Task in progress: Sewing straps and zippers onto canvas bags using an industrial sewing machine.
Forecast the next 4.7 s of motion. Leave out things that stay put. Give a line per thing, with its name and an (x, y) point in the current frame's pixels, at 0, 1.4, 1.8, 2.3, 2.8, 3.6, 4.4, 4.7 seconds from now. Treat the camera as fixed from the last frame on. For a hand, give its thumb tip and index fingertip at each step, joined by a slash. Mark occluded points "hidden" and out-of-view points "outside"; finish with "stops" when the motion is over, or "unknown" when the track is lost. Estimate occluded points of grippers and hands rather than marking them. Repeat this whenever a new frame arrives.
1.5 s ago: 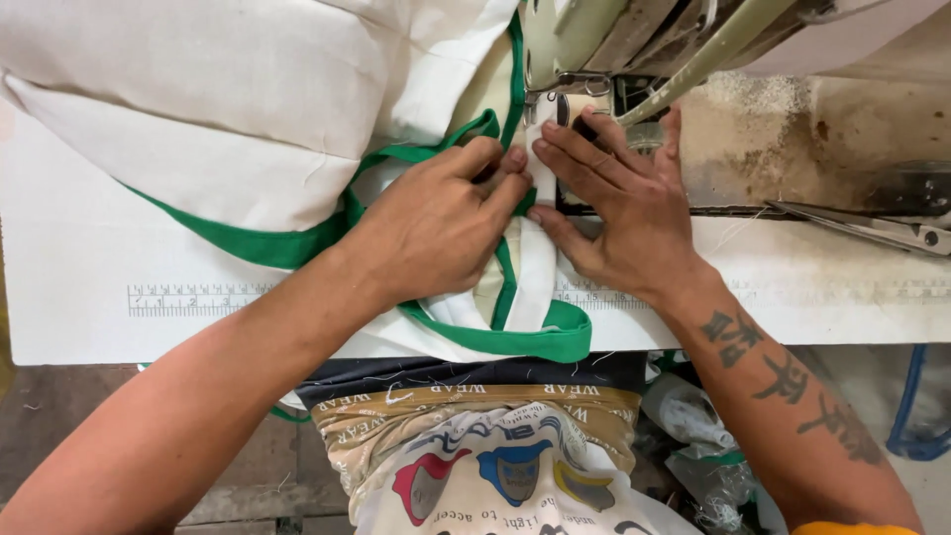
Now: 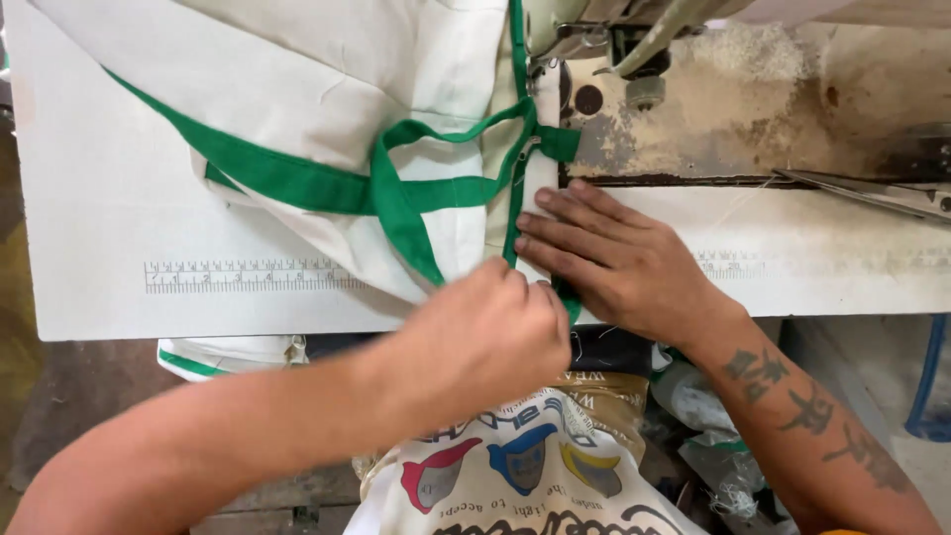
white canvas tote bag with green straps and zipper: (349, 126) (324, 90) (325, 109) (317, 95) (309, 69) (363, 91) (296, 137) (289, 134)
left hand: (524, 316)/(522, 322) (518, 230)/(549, 157) (516, 217)/(544, 153) (505, 220)/(534, 165) (501, 179)/(531, 124) (468, 228)/(513, 180) (509, 182)/(521, 158) (532, 178)/(501, 123)
right hand: (544, 270)/(517, 239) (551, 261)/(532, 246) (540, 225)/(543, 158) (542, 217)/(539, 143) (542, 185)/(542, 106) (558, 227)/(541, 203) (549, 235)/(534, 193) (545, 254)/(530, 192)

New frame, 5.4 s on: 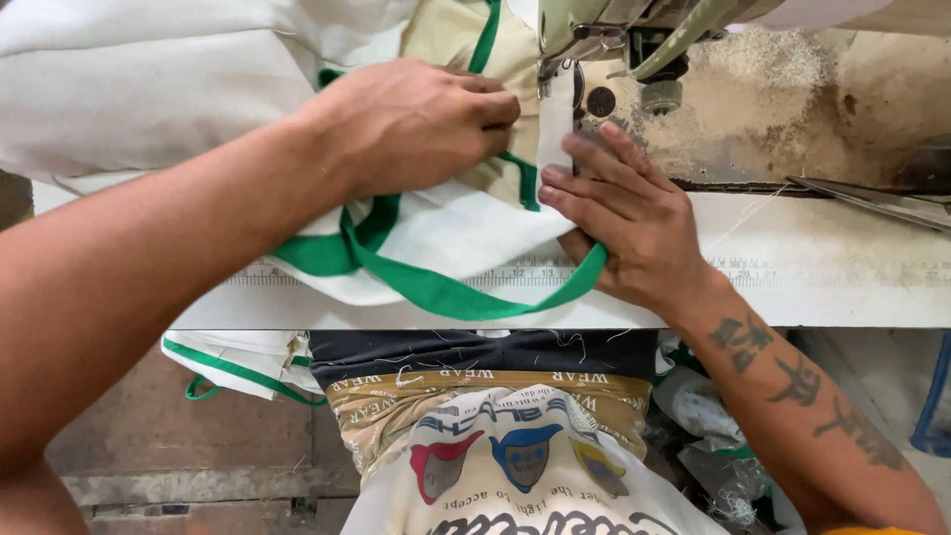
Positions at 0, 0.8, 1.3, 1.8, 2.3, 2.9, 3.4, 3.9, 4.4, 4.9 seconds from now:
white canvas tote bag with green straps and zipper: (267, 89) (299, 124) (300, 97) (294, 113) (303, 105) (298, 96) (307, 107) (306, 120) (301, 126) (299, 112)
left hand: (467, 161)/(500, 143) (505, 192)/(537, 139) (505, 84)/(520, 84) (509, 99)/(541, 18) (522, 107)/(538, 27) (522, 100)/(536, 20) (506, 144)/(528, 101) (511, 184)/(540, 122) (506, 178)/(537, 121) (511, 188)/(534, 135)
right hand: (556, 219)/(541, 191) (554, 217)/(541, 195) (549, 204)/(537, 177) (554, 204)/(544, 176) (555, 210)/(546, 182) (554, 204)/(543, 174) (551, 191)/(540, 154) (573, 200)/(546, 96) (565, 192)/(555, 67) (527, 234)/(545, 75)

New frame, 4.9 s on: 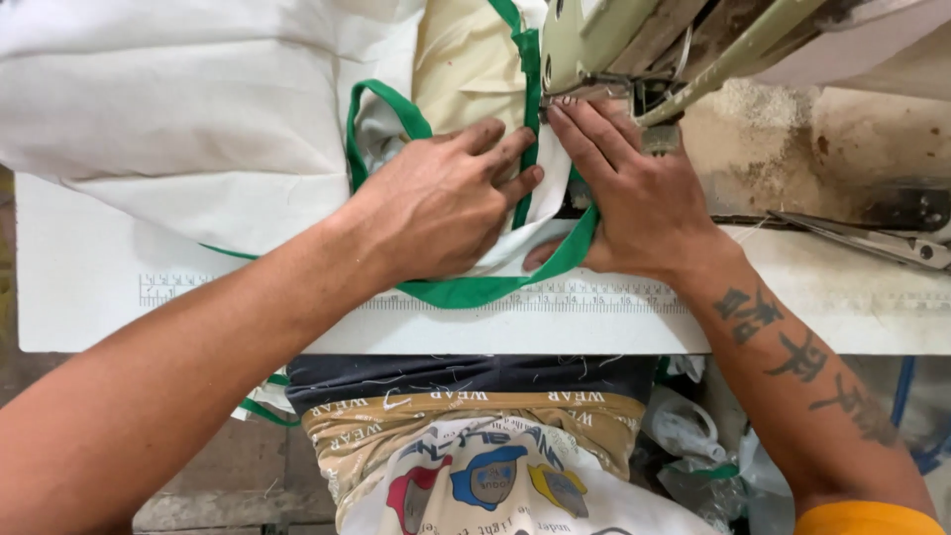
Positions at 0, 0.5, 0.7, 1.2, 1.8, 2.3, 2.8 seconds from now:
white canvas tote bag with green straps and zipper: (305, 134) (310, 139) (310, 133) (304, 126) (309, 113) (304, 118) (292, 105)
left hand: (515, 215)/(538, 163) (513, 218)/(540, 164) (505, 205)/(501, 189) (508, 179)/(536, 155) (535, 108)/(529, 72) (525, 109)/(529, 55) (556, 138)/(530, 55)
right hand: (528, 259)/(551, 107) (531, 261)/(541, 154) (546, 215)/(539, 185) (553, 209)/(543, 191) (559, 194)/(540, 180) (561, 193)/(545, 179) (566, 194)/(555, 178)

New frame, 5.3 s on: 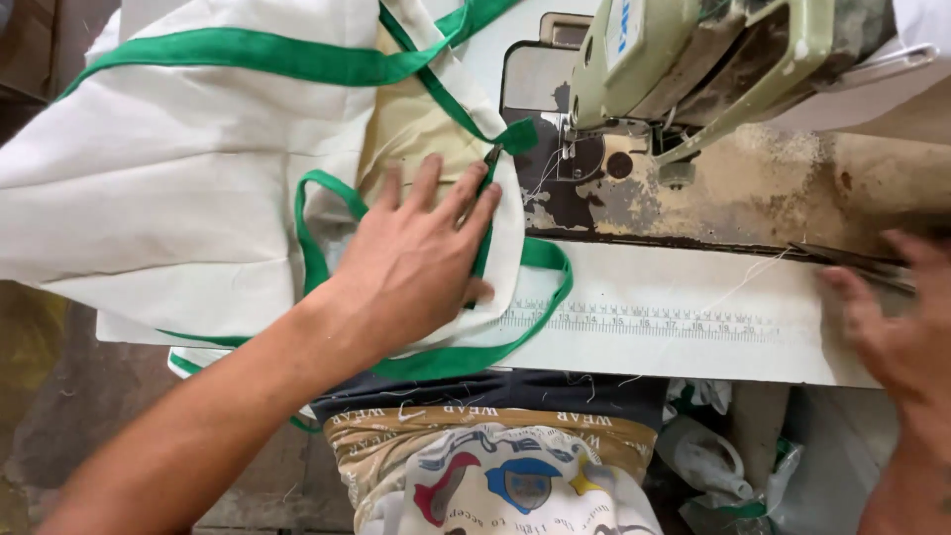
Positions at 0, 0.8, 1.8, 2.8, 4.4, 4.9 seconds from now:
white canvas tote bag with green straps and zipper: (267, 171) (285, 182) (239, 192) (231, 194) (264, 309) (308, 285)
large metal scissors: (884, 269) (696, 297) (686, 316) (622, 348) hidden hidden
left hand: (493, 295)/(496, 184) (559, 169)/(527, 202) (392, 228)/(398, 271) (356, 267)/(387, 281) (349, 374)/(356, 375) (398, 353)/(246, 308)
right hand: (831, 273)/(886, 238) (580, 251)/(621, 234) (582, 291)/(615, 265) (518, 325)/(566, 319) unknown

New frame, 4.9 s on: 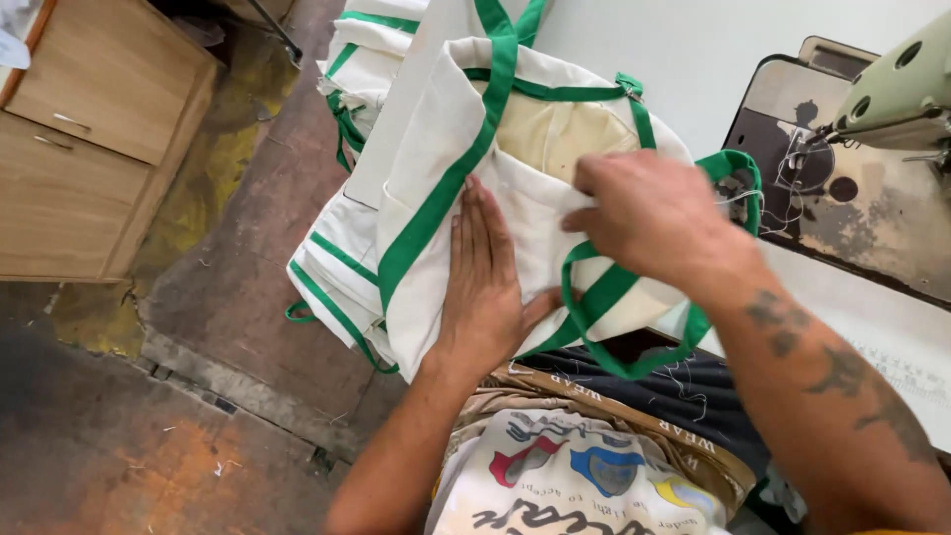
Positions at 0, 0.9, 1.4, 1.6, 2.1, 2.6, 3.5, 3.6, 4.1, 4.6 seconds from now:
white canvas tote bag with green straps and zipper: (528, 201) (544, 221) outside outside (472, 87) (518, 185) (540, 247) (538, 241) (527, 188) (558, 149)
left hand: (568, 289)/(489, 197) (614, 123)/(627, 0) outside unknown
right hand: (555, 228)/(591, 219) (608, 343)/(598, 342) (869, 149)/(878, 140) outside (587, 233)/(553, 208) (526, 175)/(541, 160) (571, 75)/(520, 99) (581, 56)/(523, 87) (527, 130)/(538, 160) (714, 303)/(753, 270)

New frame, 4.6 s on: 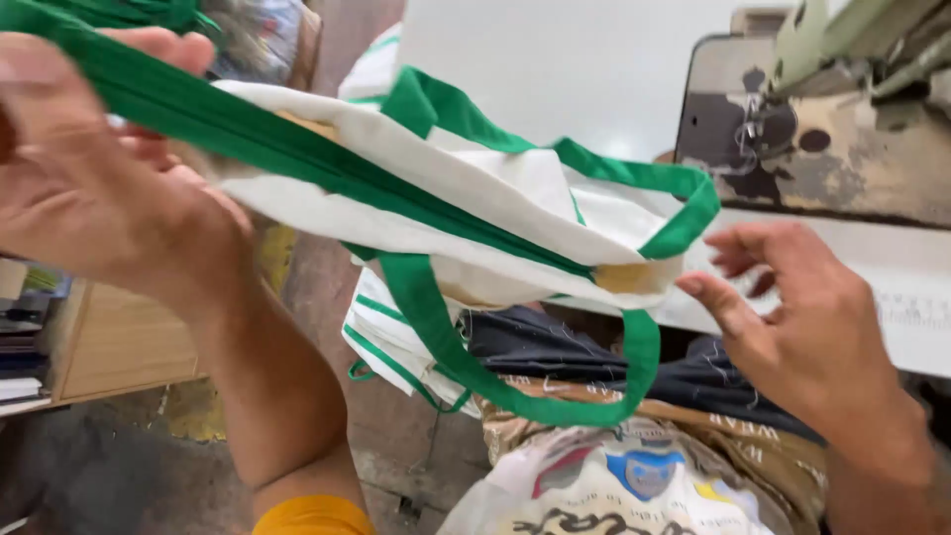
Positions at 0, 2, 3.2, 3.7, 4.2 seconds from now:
white canvas tote bag with green straps and zipper: (446, 208) (527, 182) (500, 176) (306, 384) (349, 433)
left hand: (30, 52)/(105, 54) outside (400, 348)/(387, 314) (265, 490)/(265, 470) (331, 432)/(321, 429)
right hand: (684, 289)/(716, 249) (842, 298)/(803, 274) unknown

